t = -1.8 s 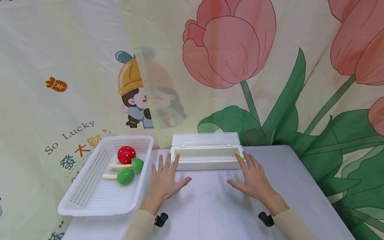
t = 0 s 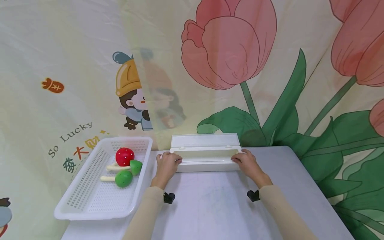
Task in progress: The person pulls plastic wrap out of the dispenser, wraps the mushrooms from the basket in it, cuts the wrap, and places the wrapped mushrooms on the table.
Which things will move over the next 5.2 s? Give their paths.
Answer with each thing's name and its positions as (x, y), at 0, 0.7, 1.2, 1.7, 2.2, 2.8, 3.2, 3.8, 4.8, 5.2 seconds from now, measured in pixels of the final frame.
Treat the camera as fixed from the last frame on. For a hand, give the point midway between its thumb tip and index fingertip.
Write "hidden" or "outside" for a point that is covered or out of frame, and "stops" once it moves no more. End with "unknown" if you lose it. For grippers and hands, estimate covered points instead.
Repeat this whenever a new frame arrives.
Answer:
clear plastic wrap sheet: hidden (206, 160) (206, 156) (208, 154) (206, 156) (205, 158) (205, 158) (207, 155) (208, 151) (208, 148)
left hand: (180, 161) (179, 160) (179, 154) (178, 153) (177, 156) (175, 158) (177, 160) (177, 155) (177, 149) (175, 144)
right hand: (232, 161) (232, 158) (233, 153) (235, 150) (230, 157) (231, 159) (230, 158) (235, 152) (238, 146) (241, 141)

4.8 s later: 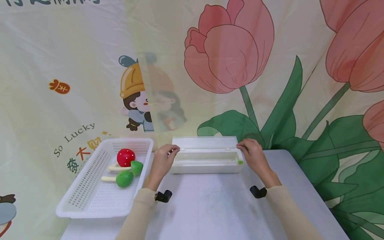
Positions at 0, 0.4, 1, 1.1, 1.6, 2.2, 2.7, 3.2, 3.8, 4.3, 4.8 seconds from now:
clear plastic wrap sheet: (208, 152) (209, 148) (209, 146) (209, 146) (209, 147) (210, 146) (210, 146) (211, 150) (212, 176) (210, 192) (211, 197)
left hand: (177, 149) (176, 144) (175, 143) (175, 144) (174, 145) (175, 144) (173, 143) (172, 148) (177, 187) (181, 222) (180, 233)
right hand: (237, 147) (240, 142) (243, 140) (243, 140) (245, 142) (246, 142) (249, 139) (254, 145) (253, 187) (246, 216) (244, 228)

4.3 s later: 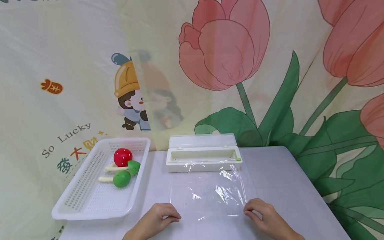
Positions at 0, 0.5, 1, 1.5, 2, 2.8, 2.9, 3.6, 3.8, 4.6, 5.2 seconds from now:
clear plastic wrap sheet: (208, 190) (209, 195) (208, 197) (210, 198) (207, 198) stops
left hand: (178, 221) (178, 232) (177, 238) (176, 238) (170, 227) (140, 175) (136, 169) (114, 152) (113, 154) (110, 162) (113, 165)
right hand: (243, 215) (242, 225) (242, 227) (251, 215) (241, 207) (240, 212) stops

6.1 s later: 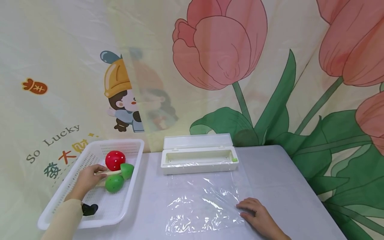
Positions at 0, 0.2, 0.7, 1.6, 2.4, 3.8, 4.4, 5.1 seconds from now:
toy mushroom with conical green cap: (121, 171) (122, 171) (122, 165) (145, 154) (193, 175) (207, 198) stops
left hand: (104, 174) (105, 175) (105, 172) (126, 160) (175, 179) (193, 202) stops
right hand: (237, 212) (237, 212) (237, 211) (237, 212) (237, 212) (238, 211) (243, 223) (243, 219)

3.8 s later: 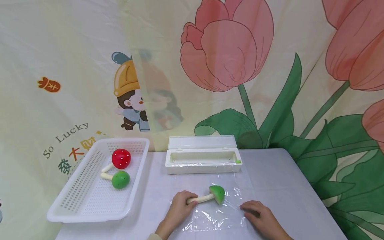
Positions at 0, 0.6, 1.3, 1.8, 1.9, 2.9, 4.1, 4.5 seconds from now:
right hand: (241, 212) (245, 224) (246, 220) (243, 225) (243, 224) (227, 186) (222, 180) (220, 195)

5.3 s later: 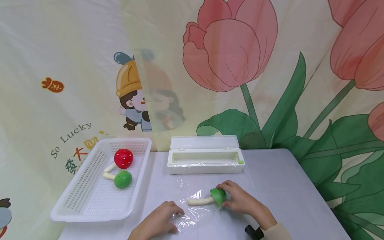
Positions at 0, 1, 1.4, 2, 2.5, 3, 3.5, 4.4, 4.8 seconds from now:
clear plastic wrap sheet: (203, 196) (204, 191) (205, 190) (204, 190) (205, 190) (205, 188) (205, 185) (204, 183) (204, 181)
toy mushroom with conical green cap: (211, 199) (209, 200) (209, 200) (209, 200) (210, 198) (211, 195) (210, 192) (208, 190) (208, 188)
left hand: (179, 225) (183, 209) (185, 190) (187, 202) (191, 204) (193, 202) (191, 199) (189, 198) (188, 194)
right hand: (218, 199) (215, 200) (215, 200) (214, 199) (215, 196) (217, 193) (218, 188) (212, 190) (213, 187)

